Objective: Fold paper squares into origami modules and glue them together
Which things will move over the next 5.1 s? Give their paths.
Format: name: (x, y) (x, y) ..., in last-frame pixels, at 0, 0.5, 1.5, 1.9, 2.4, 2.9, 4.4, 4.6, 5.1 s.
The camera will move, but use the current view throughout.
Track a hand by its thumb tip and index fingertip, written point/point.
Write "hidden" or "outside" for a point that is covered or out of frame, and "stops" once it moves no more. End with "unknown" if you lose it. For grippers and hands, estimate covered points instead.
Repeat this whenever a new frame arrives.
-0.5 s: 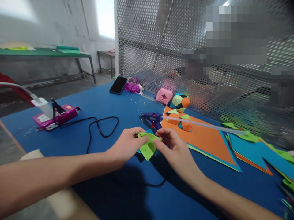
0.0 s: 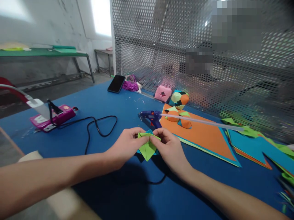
green folded origami module: (147, 146) (147, 147) (147, 150) (147, 149) (146, 153) (147, 146) (144, 142) (142, 141) (141, 136)
blue hot glue gun: (152, 116) (152, 116) (152, 116) (152, 116) (152, 116) (152, 116) (152, 116) (153, 117) (164, 115)
left hand: (152, 137)/(148, 141) (148, 135)/(149, 138) (151, 135)/(147, 141) (148, 137)/(147, 140) (146, 139)/(147, 143) (143, 136)/(145, 137) (147, 133)/(146, 139) (144, 133)/(144, 138) (140, 130)/(139, 128)
right hand: (149, 137)/(152, 138) (150, 138)/(152, 138) (152, 140)/(150, 142) (151, 139)/(148, 138) (150, 139)/(150, 145) (152, 137)/(150, 140) (161, 130)/(161, 126) (154, 126)/(156, 118) (159, 125)/(155, 124)

